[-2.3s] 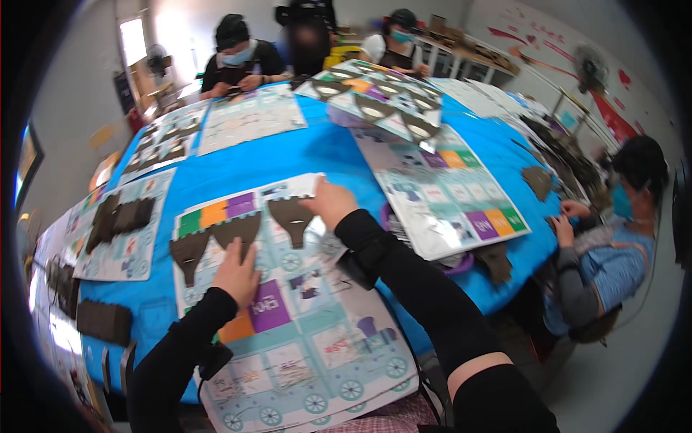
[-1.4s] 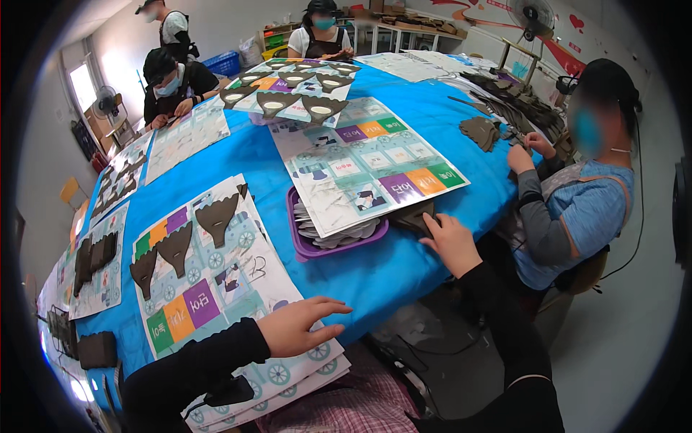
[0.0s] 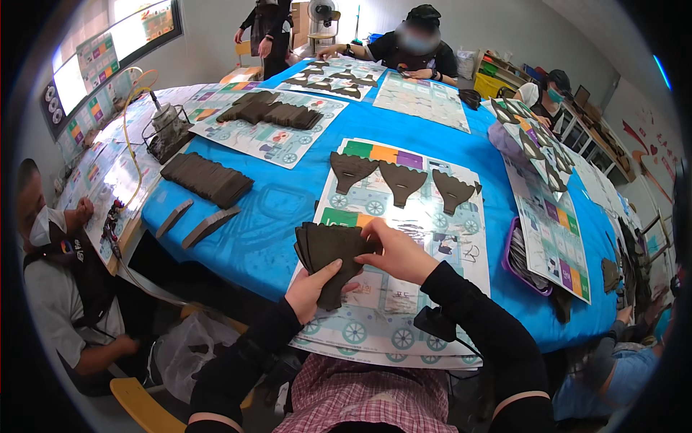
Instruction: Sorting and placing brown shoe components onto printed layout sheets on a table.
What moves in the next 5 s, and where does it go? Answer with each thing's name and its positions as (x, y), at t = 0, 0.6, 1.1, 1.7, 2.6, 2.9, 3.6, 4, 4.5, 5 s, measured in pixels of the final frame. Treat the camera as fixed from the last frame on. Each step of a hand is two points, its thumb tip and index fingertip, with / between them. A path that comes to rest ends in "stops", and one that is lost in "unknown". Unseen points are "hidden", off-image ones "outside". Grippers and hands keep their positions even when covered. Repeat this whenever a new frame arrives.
brown slotted shoe piece: (341, 247) (330, 233) hidden hidden (361, 228) stops
brown slotted shoe piece: hidden hidden (405, 233) (414, 237) (430, 242) stops
brown slotted shoe piece: hidden hidden hidden (389, 246) (478, 245) stops
small bunch of brown shoe pieces: (322, 258) (313, 245) (328, 234) (364, 248) (337, 305) (343, 306) stops
brown slotted shoe piece: hidden hidden hidden hidden hidden hidden (561, 299) (459, 321) (466, 319) (466, 319)
left hand: (337, 259)/(347, 250) (331, 252)/(339, 239) (336, 243)/(347, 231) (374, 268)/(376, 253) (317, 297)/(297, 262) (339, 330)/(335, 284) (393, 348)/(403, 303) (409, 359)/(418, 315) (443, 356)/(460, 322) (448, 356)/(460, 316)
right hand: (361, 254)/(368, 237) (359, 223)/(357, 208) (432, 212)/(432, 209) (428, 228)/(432, 222) (439, 293)/(441, 283) (535, 297)/(535, 301) (569, 315)/(570, 310) (451, 347)/(451, 331) (535, 274)/(543, 252) (543, 273)/(546, 253)

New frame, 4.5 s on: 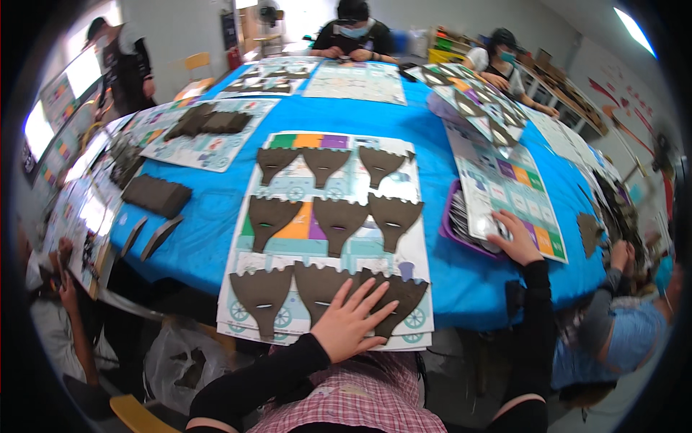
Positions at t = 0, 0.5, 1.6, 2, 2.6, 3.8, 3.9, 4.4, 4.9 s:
printed train layout sheet: (506, 189) (504, 189) (327, 232) stops
thick bunch of brown shoe pieces: (515, 298) (515, 298) (515, 298) (523, 263) (520, 267) (183, 187) (177, 184) (193, 204) (195, 203)
left hand: (385, 340)/(397, 302) (389, 340)/(393, 296) (238, 261)/(232, 220) (228, 264)/(231, 221) (301, 310)/(311, 269) (202, 198)/(208, 187) (196, 200)/(201, 190) (195, 213)/(207, 205) (204, 211)/(204, 200)
right hand: (490, 240)/(496, 215) (500, 238)/(500, 216) (347, 332)/(333, 314) (519, 269)/(537, 262) (536, 283)/(538, 267) (254, 112)/(246, 98) (228, 171)/(212, 169) (220, 165)/(215, 168) (227, 198)/(227, 178)

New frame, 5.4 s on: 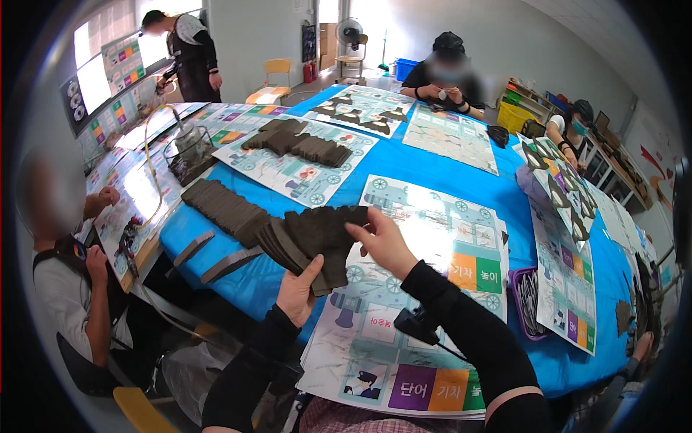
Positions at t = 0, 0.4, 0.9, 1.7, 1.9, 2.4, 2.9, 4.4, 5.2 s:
thick bunch of brown shoe pieces: (306, 245) (324, 206) (392, 198) (428, 212) (415, 232) (346, 281) (356, 295) (373, 391) (304, 374)
brown slotted shoe piece: (335, 229) (387, 203) (388, 201) stops
brown slotted shoe piece: hidden hidden (418, 207) (437, 217) stops
brown slotted shoe piece: hidden hidden hidden hidden hidden hidden (408, 262) (427, 276) (427, 276)
left hand: (315, 258)/(315, 243) (323, 229)/(323, 216) (385, 216)/(388, 211) (393, 235)/(389, 222) (383, 256)/(379, 238) (337, 291)/(342, 269) (344, 290)/(356, 276) (353, 356)/(353, 337) (304, 344)/(306, 327)
right hand: (349, 224)/(350, 213) (406, 188)/(416, 183) (448, 203)/(446, 206) (492, 219)/(497, 213) (448, 220)/(448, 213) (391, 244)/(392, 233) (444, 261)/(450, 258) (404, 325)/(406, 317) (382, 334)/(394, 311)

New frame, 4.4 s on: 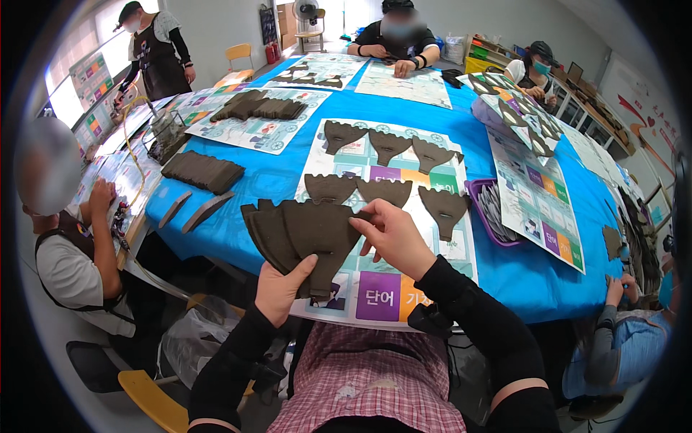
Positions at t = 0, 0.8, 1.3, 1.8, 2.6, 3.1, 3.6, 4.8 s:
printed train layout sheet: (384, 216) (384, 216) (384, 216) (384, 216) (384, 216) (384, 216) (384, 216) (368, 210)
thick bunch of brown shoe pieces: (297, 238) (257, 247) (254, 228) (205, 199) (187, 266) (320, 289) (283, 312) (259, 265)
brown slotted shoe piece: (324, 233) (328, 252) (607, 387) (532, 363) (321, 249) (343, 251) (365, 253) (365, 253)
brown slotted shoe piece: hidden hidden hidden hidden (295, 261) (298, 242) stops
brown shoe piece with orange mark: hidden (266, 241) hidden hidden (192, 260) (339, 281) (432, 266) (416, 259)
left hand: (309, 254)/(311, 240) (270, 256)/(272, 244) (258, 241)/(261, 234) (228, 248)/(228, 217) (201, 277)/(215, 266) (335, 315)/(339, 292) (294, 324)/(298, 310) (260, 275)/(264, 261)
right hand: (355, 222)/(359, 219) (347, 248)/(356, 226) (595, 385)/(591, 390) (465, 332)/(472, 329) (339, 239)/(337, 236) (405, 259)/(405, 248) (467, 259)/(474, 259) (450, 255)/(454, 238)

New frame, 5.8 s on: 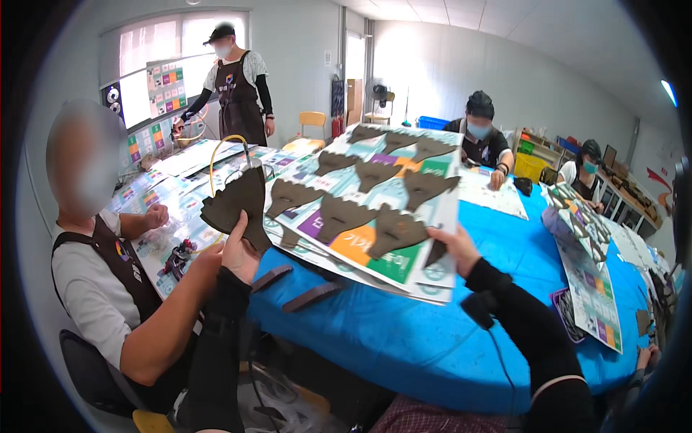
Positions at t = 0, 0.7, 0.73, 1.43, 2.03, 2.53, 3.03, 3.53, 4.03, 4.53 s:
stack of printed train sheets: (435, 281) (335, 212) stops
printed train layout sheet: (368, 200) (350, 205) (350, 205) (350, 205) hidden hidden hidden hidden hidden hidden
printed train layout sheet: (592, 292) (592, 292) (592, 292) (592, 292) (592, 292) (592, 292) (591, 298) (602, 288) (496, 295) (477, 317)
thick bunch of brown shoe pieces: (240, 208) (317, 303) (334, 313) (510, 353) (504, 347) (484, 353) (470, 350) (437, 330) (387, 329) (435, 338)
brown slotted shoe piece: (341, 216) (325, 223) (325, 223) hidden hidden hidden hidden hidden hidden hidden
brown slotted shoe piece: (291, 196) (293, 211) (293, 211) hidden hidden hidden hidden hidden hidden hidden
brown shoe piece with orange mark: (397, 231) (361, 230) (361, 230) hidden hidden hidden hidden hidden hidden hidden
left hand: (247, 213)/(257, 208) (319, 301)/(328, 291) (338, 318)/(348, 308) (480, 369)/(483, 361) (487, 355)/(488, 341) (464, 358)/(469, 341) (454, 361)/(470, 339) (434, 346)/(426, 338) (391, 349)/(401, 332) (442, 354)/(442, 347)
right hand: (432, 232)/(433, 220) (435, 330)/(435, 314) (441, 351)/(439, 337) (505, 417)/(514, 392) (482, 420)/(497, 391) (469, 421)/(481, 401) (598, 349)/(603, 331) (624, 317)/(625, 299) (525, 354)/(520, 336) (473, 412)/(465, 396)

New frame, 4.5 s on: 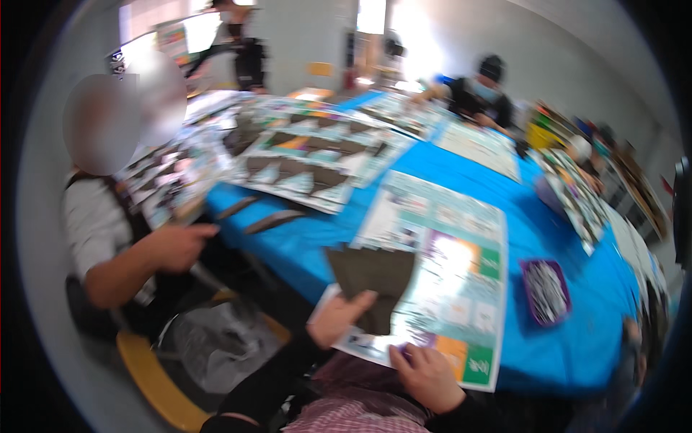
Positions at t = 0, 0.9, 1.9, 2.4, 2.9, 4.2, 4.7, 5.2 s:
printed train layout sheet: (432, 271) (450, 252) stops
printed sheet carrying dark pieces: hidden hidden hidden hidden hidden (628, 205) (628, 205) (600, 193)
thick bunch of brown shoe pieces: (373, 279) (421, 290) (448, 283) stops
long bundle of brown strips: (274, 221) (274, 221) (292, 223) (310, 232) (327, 239) (633, 344) (619, 347) (638, 339)
left hand: (371, 294)/(378, 289) (387, 296)/(396, 283) (278, 235)/(278, 223) (284, 239)/(284, 227) (245, 213)/(242, 207) (484, 366)/(509, 349) (479, 372)/(499, 357) (488, 371)/(509, 356)
right hand: (404, 370)/(396, 349) (400, 311)/(402, 289) (375, 272)/(383, 236) (296, 243)/(301, 237) (326, 250)/(333, 236) (628, 341)/(631, 343) (630, 331)/(637, 330) (577, 215)/(567, 215)

